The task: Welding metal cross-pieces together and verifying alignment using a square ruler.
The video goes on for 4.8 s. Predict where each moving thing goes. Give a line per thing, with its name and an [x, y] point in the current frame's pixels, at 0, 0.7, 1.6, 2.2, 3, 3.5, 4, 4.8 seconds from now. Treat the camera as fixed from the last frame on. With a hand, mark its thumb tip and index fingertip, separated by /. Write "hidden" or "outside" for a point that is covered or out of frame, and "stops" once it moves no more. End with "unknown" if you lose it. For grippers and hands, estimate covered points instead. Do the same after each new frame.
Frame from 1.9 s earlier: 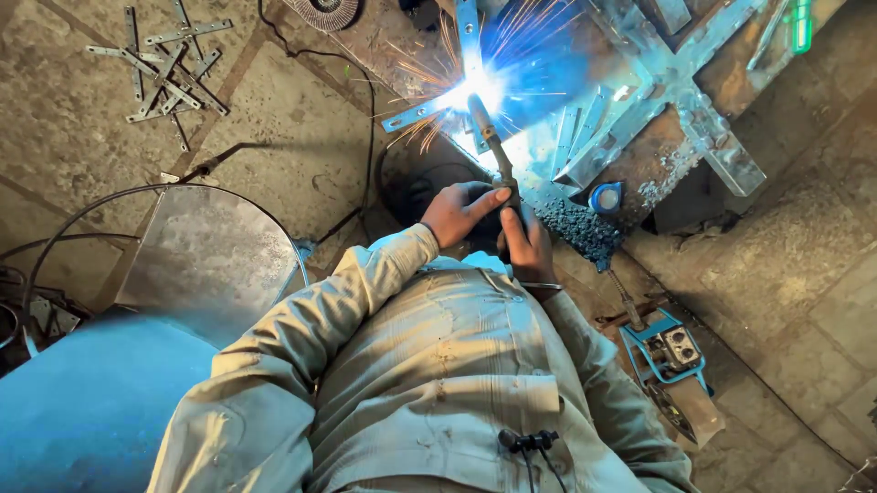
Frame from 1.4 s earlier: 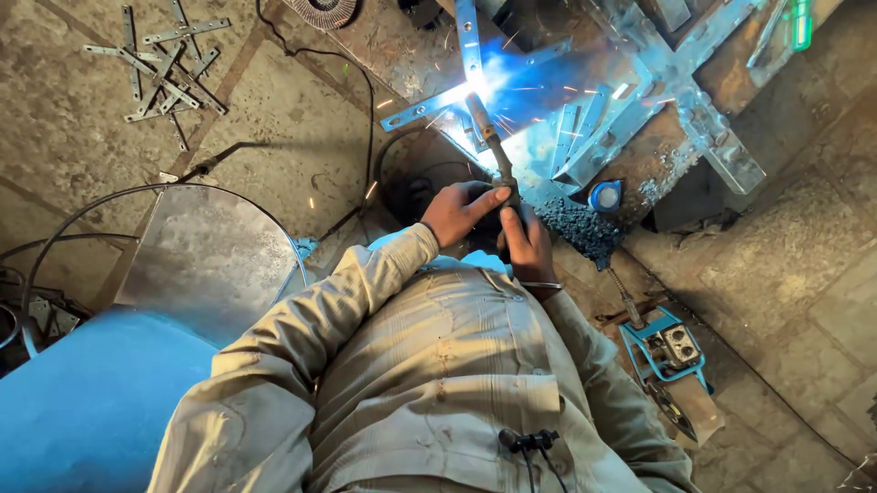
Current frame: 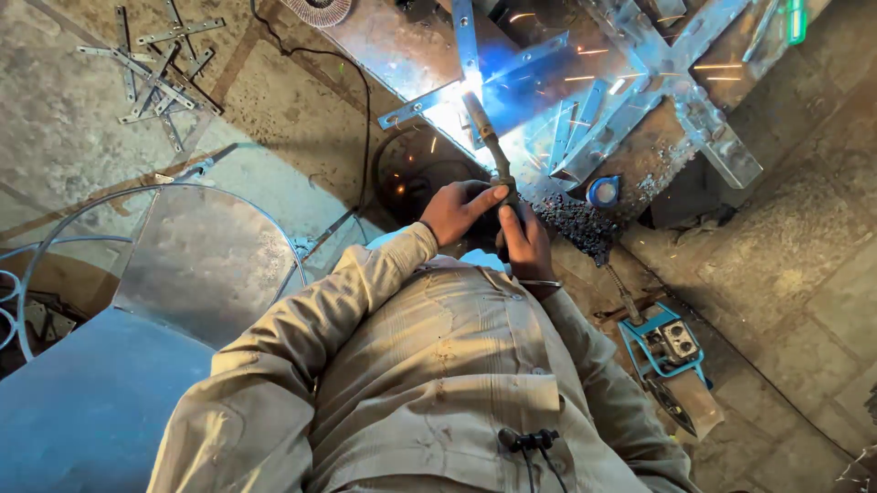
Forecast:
welded metal cross with holes: [470, 84] [470, 84] [476, 106] [481, 57] [363, 61] [346, 102] [419, 169] [418, 74]
welding torch: [502, 166] [544, 168] [582, 173] [625, 179] [654, 208] [654, 211] hidden hidden
steel try square: [666, 7] [666, 7] [666, 7] [666, 7] [666, 7] [666, 7] outside outside
left hand: [502, 194]/[494, 195] [504, 199]/[494, 197] [447, 136]/[436, 150] [488, 119]/[513, 141] [373, 218]/[396, 195] [370, 207]/[385, 228] [444, 257]/[454, 270] [459, 202]/[470, 213]
right hand: [506, 210]/[501, 217] [541, 209]/[527, 214] [565, 213]/[551, 218] [599, 225]/[574, 225] [696, 201]/[648, 202] [679, 187]/[672, 182] outside [729, 147]/[737, 125]

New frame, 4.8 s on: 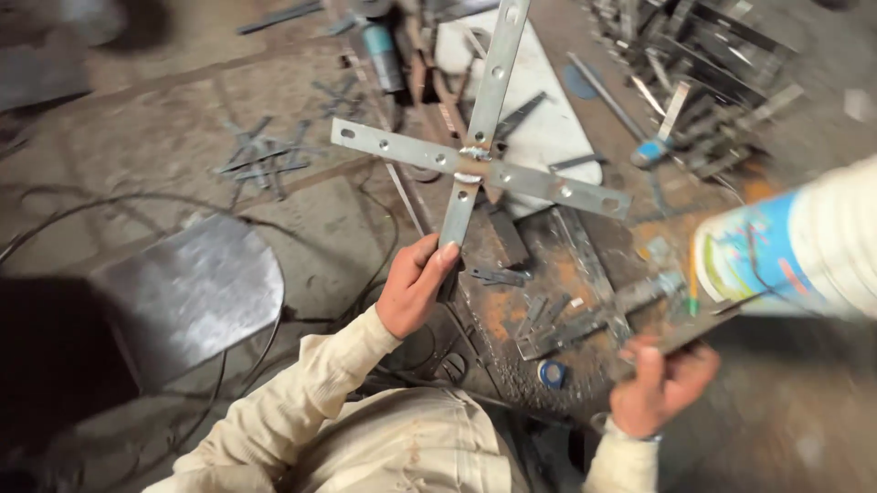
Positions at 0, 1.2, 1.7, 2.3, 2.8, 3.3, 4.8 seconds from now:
welded metal cross with holes: [471, 166] [561, 303] [545, 316] [551, 318] [536, 300] [532, 298] [453, 233]
steel try square: [678, 336] outside outside outside outside outside [587, 446]
left hand: [450, 250]/[451, 269] [468, 373]/[448, 369] [457, 385]/[444, 379] [457, 379]/[450, 376] [454, 374]/[437, 371] [451, 371]/[448, 369] [447, 283]/[443, 278]
right hand: [640, 338]/[651, 329] [475, 404]/[503, 364] [468, 407]/[496, 371] [467, 408]/[494, 371] [463, 410]/[490, 373] [455, 409]/[482, 375] [554, 437]/[536, 425]

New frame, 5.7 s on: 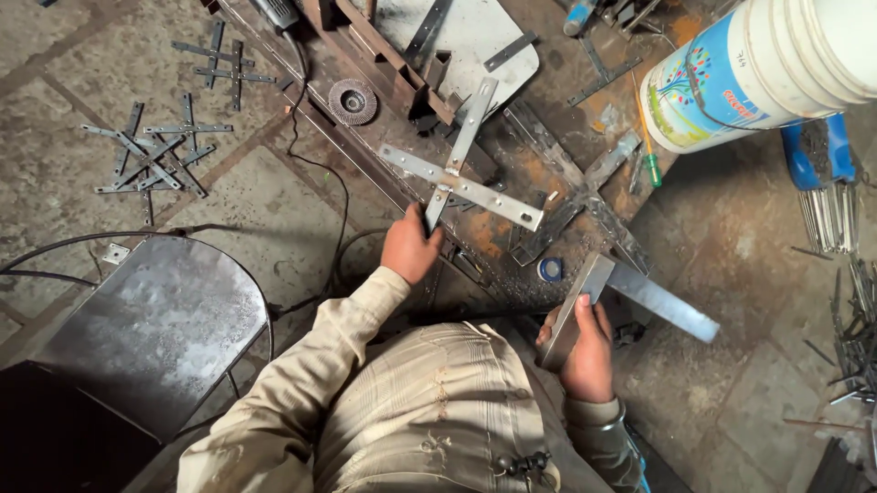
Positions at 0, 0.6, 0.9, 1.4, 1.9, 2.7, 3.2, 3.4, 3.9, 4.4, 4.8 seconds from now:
welded metal cross with holes: [448, 179] [475, 209] [475, 223] [505, 237] [491, 256] [486, 207] [484, 212] [479, 212] [480, 216] [460, 212] [488, 211]
steel try square: [617, 278] [582, 254] [591, 256] [620, 217] [622, 207] [621, 220] [617, 229] [602, 211] [669, 212] [662, 237] [617, 255]
left hand: [442, 225]/[425, 208] [454, 245]/[423, 207] [462, 252]/[427, 216] [469, 270]/[451, 270] [505, 169]/[497, 169] [468, 210]/[454, 201] [457, 205]/[442, 195] [457, 207]/[442, 198] [463, 206]/[446, 196] [466, 185]/[453, 175] [452, 105]/[451, 114]
right hand: [587, 298]/[570, 302] [551, 280]/[557, 272] [547, 281]/[558, 267] [565, 260]/[582, 243] [566, 273]/[586, 243] [564, 245]/[580, 234] [564, 282]/[569, 280] [549, 273]/[562, 270] [588, 247]/[612, 244] [599, 282]/[600, 284] [561, 312]/[559, 302]

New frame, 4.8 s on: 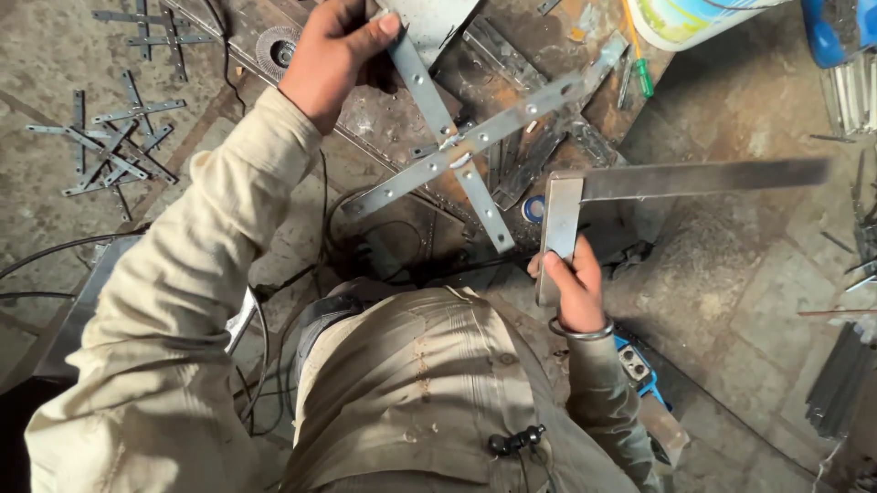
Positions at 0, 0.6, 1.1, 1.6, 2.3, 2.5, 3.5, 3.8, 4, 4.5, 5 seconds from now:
welded metal cross with holes: [455, 152] [454, 193] [458, 200] [453, 202] [457, 205] [459, 203] [411, 213] [424, 233] [416, 230] stops
steel try square: [610, 183] [567, 187] [562, 194] [555, 196] [559, 198] [558, 196] [609, 158] [554, 155] [540, 141] [496, 144] [488, 142]
left hand: [390, 21]/[393, 33] [389, 33]/[396, 47] [399, 40]/[400, 55] [396, 43]/[395, 54] [399, 43]/[403, 54] [403, 42]/[404, 56] [458, 79]/[417, 88] [454, 78]/[425, 92] [427, 73]/[411, 91] [428, 88]/[440, 93] [428, 87]/[437, 96]
right hand: [550, 254]/[547, 243] [519, 289]/[512, 263] [514, 297]/[507, 271] [512, 297]/[506, 267] [508, 300]/[504, 268] [511, 300]/[509, 269] [593, 259]/[602, 228] [589, 257]/[593, 214] [584, 243]/[587, 200] [563, 222]/[559, 184] [554, 222]/[549, 185]

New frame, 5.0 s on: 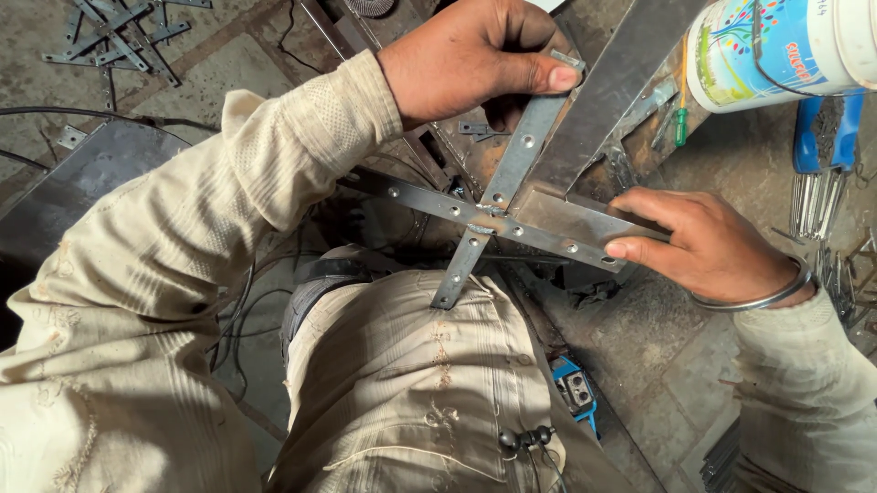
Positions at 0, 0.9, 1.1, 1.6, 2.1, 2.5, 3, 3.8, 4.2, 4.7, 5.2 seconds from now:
welded metal cross with holes: [485, 220] [488, 223] [487, 224] [487, 222] [487, 223] [487, 221] [482, 212] [479, 213] [524, 195] [530, 174] [478, 118]
steel try square: [570, 151] [573, 146] [572, 144] [569, 148] [569, 149] [570, 144] [622, 150] [685, 197] [721, 231] [683, 224] [625, 245]
left hand: [570, 78]/[561, 89] [576, 80]/[570, 98] [577, 80]/[571, 98] [574, 79]/[565, 100] [575, 80]/[565, 101] [574, 82]/[559, 100] [571, 66]/[539, 93] [559, 61]/[537, 53] [426, 232]/[407, 239] [473, 266]/[459, 281] [419, 198]/[391, 209]
right hand: [611, 251]/[613, 212] [608, 252]/[606, 217] [606, 251]/[604, 217] [606, 252]/[604, 216] [606, 252]/[602, 219] [607, 249]/[600, 217] [625, 256]/[611, 220] [601, 276]/[613, 247] [626, 280]/[641, 256] [616, 266]/[622, 245] [594, 280]/[587, 269]

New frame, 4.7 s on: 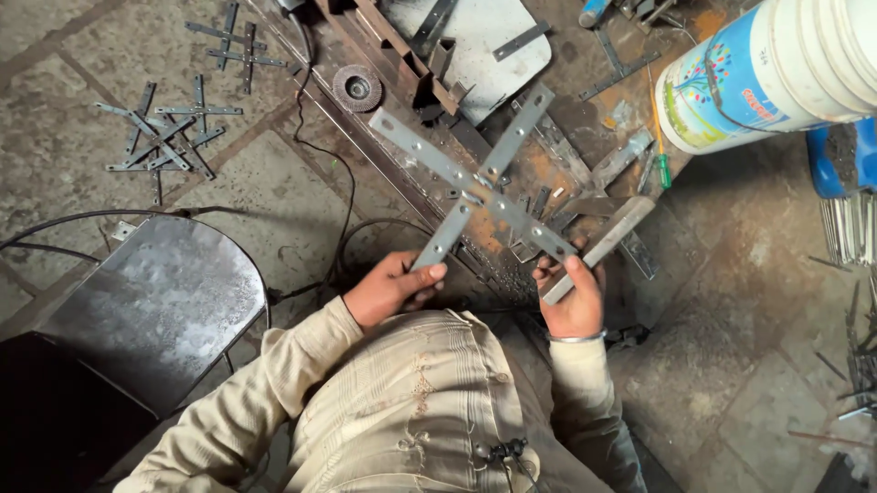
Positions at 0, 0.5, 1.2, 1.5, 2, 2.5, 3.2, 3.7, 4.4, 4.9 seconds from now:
welded metal cross with holes: [478, 189] [429, 151] [458, 199] [456, 214] [458, 219] [467, 206] [476, 210] [476, 214] stops
steel try square: [625, 215] [586, 247] [601, 234] [625, 194] [631, 150] [692, 190] [567, 217] [563, 223] [564, 218] [562, 216]
left hand: [437, 270]/[430, 288] [388, 220]/[368, 235] [423, 229]/[407, 233] [419, 236]/[407, 235] [416, 236]/[405, 236] [424, 239]/[406, 243] [394, 246]/[383, 268] [390, 251]/[377, 277] stops
right hand: [575, 263]/[579, 245] [564, 283]/[558, 276] [534, 282]/[552, 263] [562, 234]/[583, 211] [565, 203]/[586, 187] [611, 225]/[617, 222] [536, 297]/[532, 286] [528, 302]/[528, 288] stops

